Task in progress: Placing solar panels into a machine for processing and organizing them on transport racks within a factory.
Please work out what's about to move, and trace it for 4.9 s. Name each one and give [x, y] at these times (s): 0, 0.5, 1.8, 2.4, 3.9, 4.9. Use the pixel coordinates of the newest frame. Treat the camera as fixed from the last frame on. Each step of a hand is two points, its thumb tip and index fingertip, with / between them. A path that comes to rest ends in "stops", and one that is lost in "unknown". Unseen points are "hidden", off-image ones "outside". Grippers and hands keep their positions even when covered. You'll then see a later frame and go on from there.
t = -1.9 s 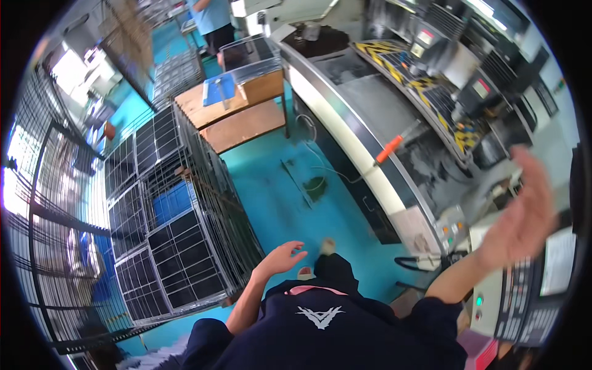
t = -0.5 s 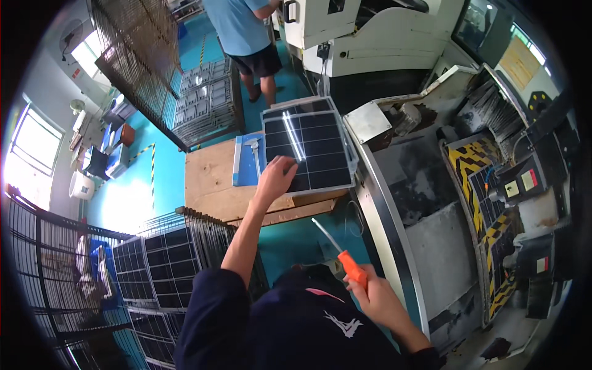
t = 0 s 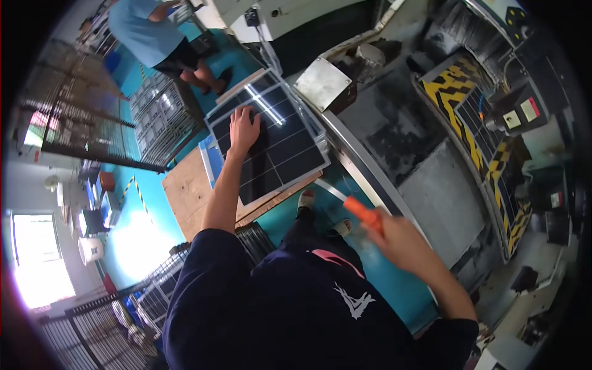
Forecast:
orange air blow gun: [363, 213] [363, 222] [313, 220] [345, 214] [502, 86] [507, 120]
right hand: [366, 228]/[376, 219] [359, 229]/[378, 226] [327, 238]/[343, 238] [347, 227]/[361, 229] [491, 77]/[504, 104] [500, 121]/[512, 132]

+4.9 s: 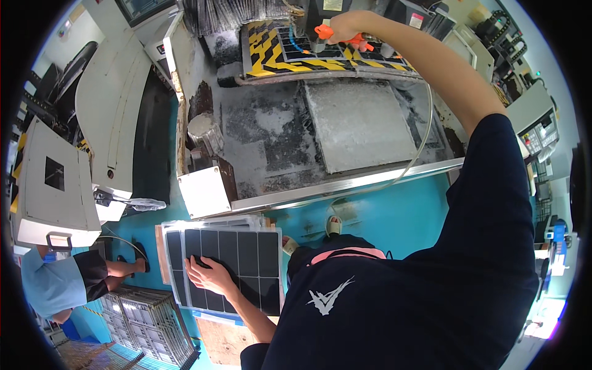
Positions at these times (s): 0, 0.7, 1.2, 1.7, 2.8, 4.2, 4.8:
orange air blow gun: [333, 34] [390, 49] [425, 58] [443, 71] [373, 96] [337, 85] [396, 98]
right hand: [329, 42]/[345, 37] [387, 57]/[402, 60] [427, 65]/[435, 69] [439, 76]/[448, 84] [372, 106]/[380, 111] [333, 92]/[342, 99] [393, 104]/[402, 110]

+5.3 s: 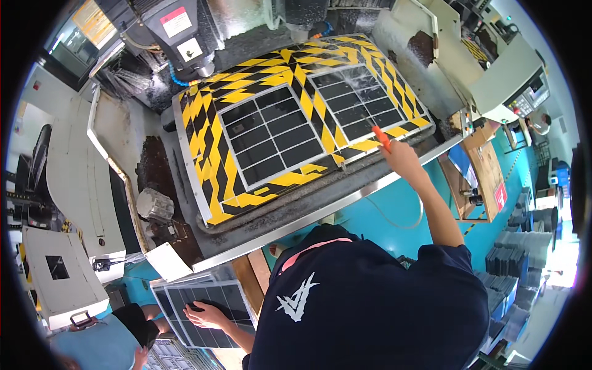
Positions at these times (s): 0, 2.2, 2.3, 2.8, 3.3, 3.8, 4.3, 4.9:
orange air blow gun: [382, 139] [408, 124] [374, 151] [366, 183] [289, 202] [259, 131] [289, 190] [296, 170]
right hand: [380, 148]/[392, 154] [393, 136]/[391, 130] [375, 166]/[375, 162] [363, 194]/[374, 194] [292, 213]/[308, 208] [257, 146]/[273, 145] [294, 200]/[303, 190] [301, 178]/[314, 177]

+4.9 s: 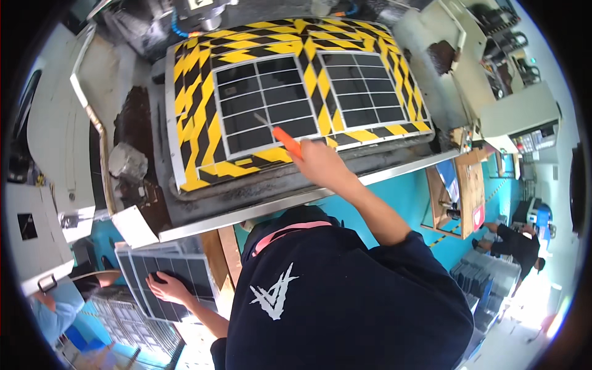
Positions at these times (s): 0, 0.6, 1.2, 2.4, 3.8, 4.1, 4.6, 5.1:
orange air blow gun: [288, 142] [374, 188] [417, 163] [300, 157] [263, 106] [261, 129] [303, 169] [357, 187]
left hand: [157, 273]/[150, 276] [154, 271]/[146, 273] [154, 271]/[147, 274] [157, 271]/[149, 273] [158, 271]/[150, 273] [157, 271]/[149, 272] [145, 263]/[141, 262] [261, 115]/[262, 111]
right hand: [291, 153]/[305, 154] [370, 196]/[378, 205] [404, 173]/[406, 186] [306, 163]/[322, 171] [267, 119]/[281, 120] [277, 138]/[288, 138] [311, 175]/[320, 182] [359, 194]/[365, 199]

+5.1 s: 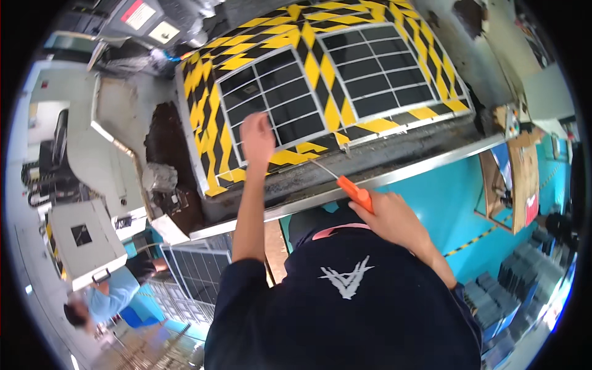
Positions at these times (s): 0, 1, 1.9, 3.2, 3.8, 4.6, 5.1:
orange air blow gun: [356, 193] [353, 167] [408, 161] [414, 146] [436, 109] [432, 80] [371, 73]
left hand: [263, 120]/[263, 116] [270, 136]/[266, 129] [282, 172]/[279, 167] [279, 175]/[275, 166] stops
right hand: [355, 203]/[369, 205] [346, 179]/[364, 184] [403, 172]/[416, 176] [417, 153]/[431, 164] [421, 121]/[431, 137] [413, 89]/[426, 101] [373, 83]/[391, 97]

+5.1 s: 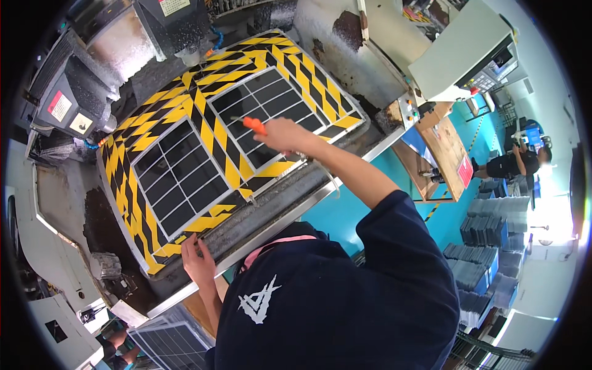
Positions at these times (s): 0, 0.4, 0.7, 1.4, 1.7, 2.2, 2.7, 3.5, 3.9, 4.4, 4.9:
orange air blow gun: [256, 126] [281, 95] [293, 93] [223, 167] [218, 181] [218, 187] [267, 216] [289, 146] [344, 128] [384, 155] [388, 153]
left hand: [200, 243]/[196, 237] [199, 243]/[195, 237] [196, 241]/[192, 236] [175, 177]/[167, 169] [160, 177]/[152, 170] [150, 180]/[137, 170] [173, 171]/[165, 156] [170, 168]/[166, 159] [214, 161]/[214, 159] [229, 170]/[237, 170] [239, 173]/[238, 174]
right hand: [259, 135]/[279, 141] [275, 109]/[290, 115] [282, 107]/[294, 119] [222, 177]/[241, 179] [213, 197]/[232, 195] [202, 197]/[224, 197] [251, 223]/[265, 222] [287, 150]/[297, 155] [344, 128]/[347, 131] [399, 148]/[396, 139] [414, 121]/[408, 110]

